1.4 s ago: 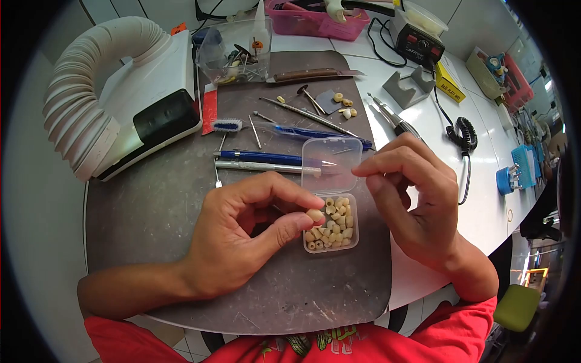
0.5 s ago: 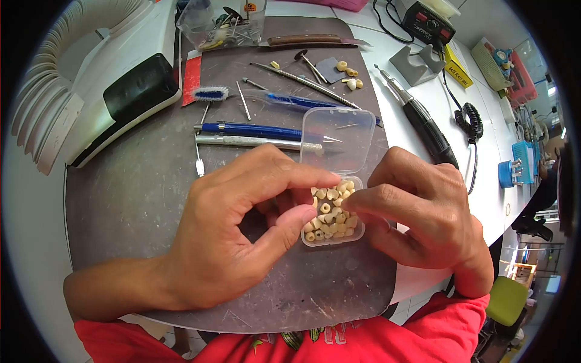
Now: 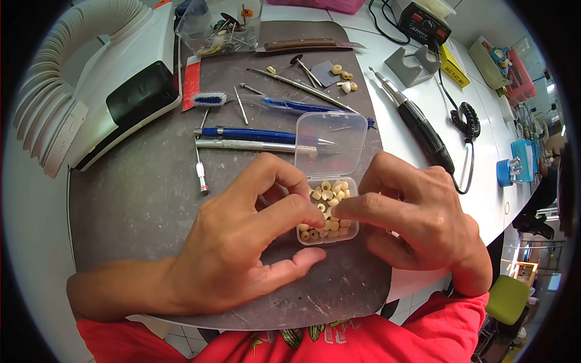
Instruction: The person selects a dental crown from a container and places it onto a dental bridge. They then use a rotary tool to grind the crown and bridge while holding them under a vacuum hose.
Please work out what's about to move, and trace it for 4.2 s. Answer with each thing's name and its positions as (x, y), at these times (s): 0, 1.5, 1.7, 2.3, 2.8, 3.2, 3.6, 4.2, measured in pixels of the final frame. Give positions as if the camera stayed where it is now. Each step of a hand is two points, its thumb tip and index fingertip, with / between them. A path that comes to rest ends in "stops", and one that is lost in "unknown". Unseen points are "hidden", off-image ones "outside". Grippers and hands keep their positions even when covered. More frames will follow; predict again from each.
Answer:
left hand: (307, 253)/(316, 224) (292, 221)/(302, 189) (309, 243)/(299, 177) (314, 258)/(300, 203) stops
right hand: (376, 227)/(347, 213) (353, 230)/(335, 228) (364, 199)/(354, 192) (386, 158)/(404, 124) (411, 207)/(378, 196) (385, 223)/(382, 213) (381, 217)/(381, 205) (370, 229)/(374, 218)

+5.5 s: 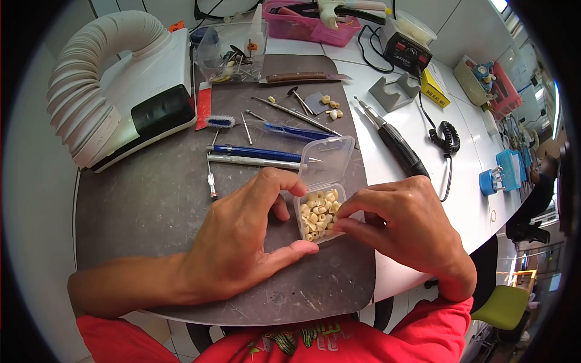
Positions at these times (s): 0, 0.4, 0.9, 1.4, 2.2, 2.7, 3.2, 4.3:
ivory dental crown: hidden hidden (339, 205) (341, 185) (332, 202) (331, 213) (330, 211) hidden
left hand: (307, 252)/(298, 191) (308, 253)/(301, 189) (308, 249)/(300, 185) (303, 242)/(302, 179) (301, 242)/(304, 194) (303, 238)/(304, 195) (299, 228)/(297, 202) (285, 215)/(291, 197)
right hand: (345, 225)/(348, 217) (349, 222)/(347, 214) (353, 205)/(350, 203) (349, 186)/(340, 177) (339, 207)/(329, 193) (333, 226)/(331, 203) (331, 225)/(330, 207) (356, 203)/(344, 201)

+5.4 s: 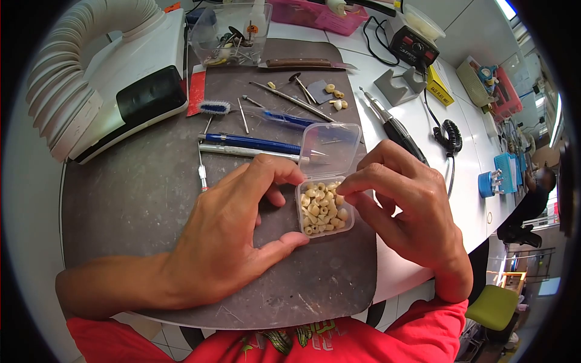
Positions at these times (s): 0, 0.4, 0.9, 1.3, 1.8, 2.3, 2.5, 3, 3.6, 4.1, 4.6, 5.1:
ivory dental crown: hidden hidden hidden hidden hidden hidden (326, 213) (346, 188) hidden hidden hidden hidden
left hand: (297, 244)/(293, 176) (302, 245)/(301, 179) (301, 245)/(301, 181) (302, 245)/(301, 184) (302, 245)/(302, 184) (300, 246)/(302, 183) (300, 245)/(303, 183) (297, 240)/(302, 183) (293, 240)/(300, 175) (295, 240)/(302, 169) (294, 240)/(304, 170) (298, 238)/(307, 191)
right hand: (358, 195)/(347, 190) (344, 215)/(349, 208) (348, 210)/(346, 205) (346, 214)/(345, 206) (347, 209)/(347, 201) (347, 208)/(344, 193) (342, 216)/(336, 204) (352, 191)/(345, 176) (347, 196)/(339, 179) (339, 203)/(337, 192) (332, 223)/(332, 212) (336, 205)/(341, 199)

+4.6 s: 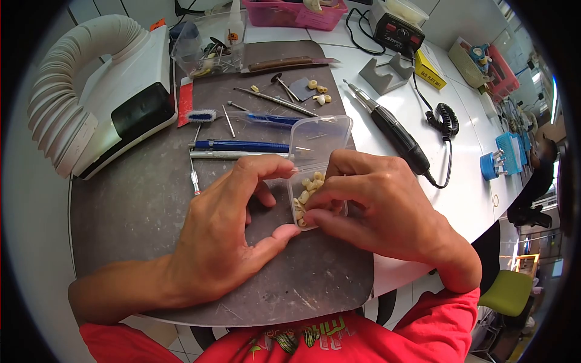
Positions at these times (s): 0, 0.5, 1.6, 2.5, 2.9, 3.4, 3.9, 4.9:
small clear hinged box of dental crowns: (307, 191) (307, 192) (311, 208) hidden hidden hidden hidden hidden
left hand: (284, 236)/(284, 166) (288, 234)/(289, 187) (292, 239)/(291, 181) (287, 225)/(295, 205) (284, 223)/(290, 209) (298, 248)/(300, 237) (299, 252)/(298, 238) (193, 197)/(197, 191)
right hand: (320, 216)/(318, 206) (321, 198)/(327, 192) (321, 238)/(326, 217) (450, 82)/(461, 83) (458, 79)/(466, 77) (395, 14)/(386, 2) (201, 39)/(192, 41) (390, 88)/(394, 90)

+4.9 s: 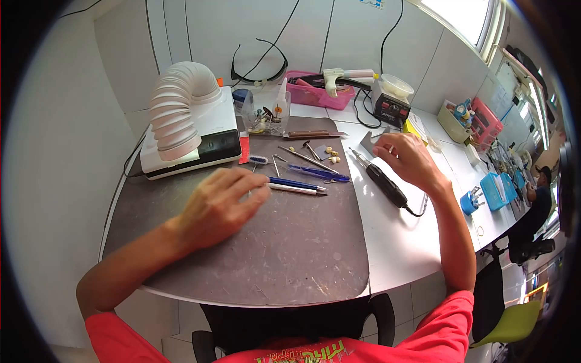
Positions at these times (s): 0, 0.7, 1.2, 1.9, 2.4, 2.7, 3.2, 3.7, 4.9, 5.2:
black rotary tool handpiece: (384, 183) (379, 174) (377, 173) (377, 174) (375, 174) (381, 159) (397, 216) (425, 205) (367, 192) (362, 205)
white dust vacuum with ribbed hose: (183, 113) (181, 104) (171, 108) stops
ivory dental bridge: hidden (237, 134) (237, 134) (257, 147) (276, 160) (290, 187) (281, 193) (275, 197) (273, 191) (271, 189)
left hand: (254, 202)/(263, 194) (172, 159)/(183, 122) (168, 173)/(170, 136) (235, 130)/(238, 131) (278, 147)/(277, 144) (288, 180)/(292, 172) (282, 199)/(290, 184) (276, 200)/(286, 187) (272, 191)/(280, 181) (270, 190)/(277, 181)
right hand: (375, 149)/(379, 151) (369, 178)/(375, 164) (371, 178)/(377, 164) (370, 180)/(383, 175) (372, 179)/(383, 173) (380, 167)/(384, 155) (401, 226)/(397, 213) (409, 226)/(412, 207) (308, 184)/(308, 174) (303, 199)/(307, 185)

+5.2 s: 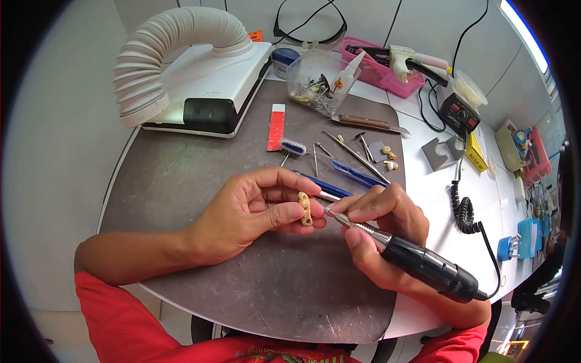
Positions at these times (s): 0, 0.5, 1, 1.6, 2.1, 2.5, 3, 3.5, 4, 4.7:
black rotary tool handpiece: (418, 260) (416, 256) (413, 250) (413, 261) (414, 258) (412, 257) (416, 257) (402, 233) (408, 245) (323, 246)
ivory dental bridge: (305, 209) (305, 207) (302, 206) (305, 202) (155, 160) hidden hidden hidden hidden hidden
left hand: (303, 209)/(314, 191) (302, 210)/(313, 187) (302, 212)/(302, 196) (303, 203)/(310, 190) (159, 161)/(165, 154) (140, 133)/(146, 133) (191, 182)/(189, 174) (217, 156)/(214, 150) (227, 156)/(225, 150) (222, 159)/(215, 155)
right hand: (346, 233)/(358, 215) (343, 235)/(352, 220) (350, 220)/(355, 209) (341, 231)/(355, 210) (345, 231)/(354, 214) (345, 229)/(353, 216) (343, 228)/(352, 215) (365, 215)/(365, 204) (345, 234)/(350, 223) (245, 226)/(254, 215)

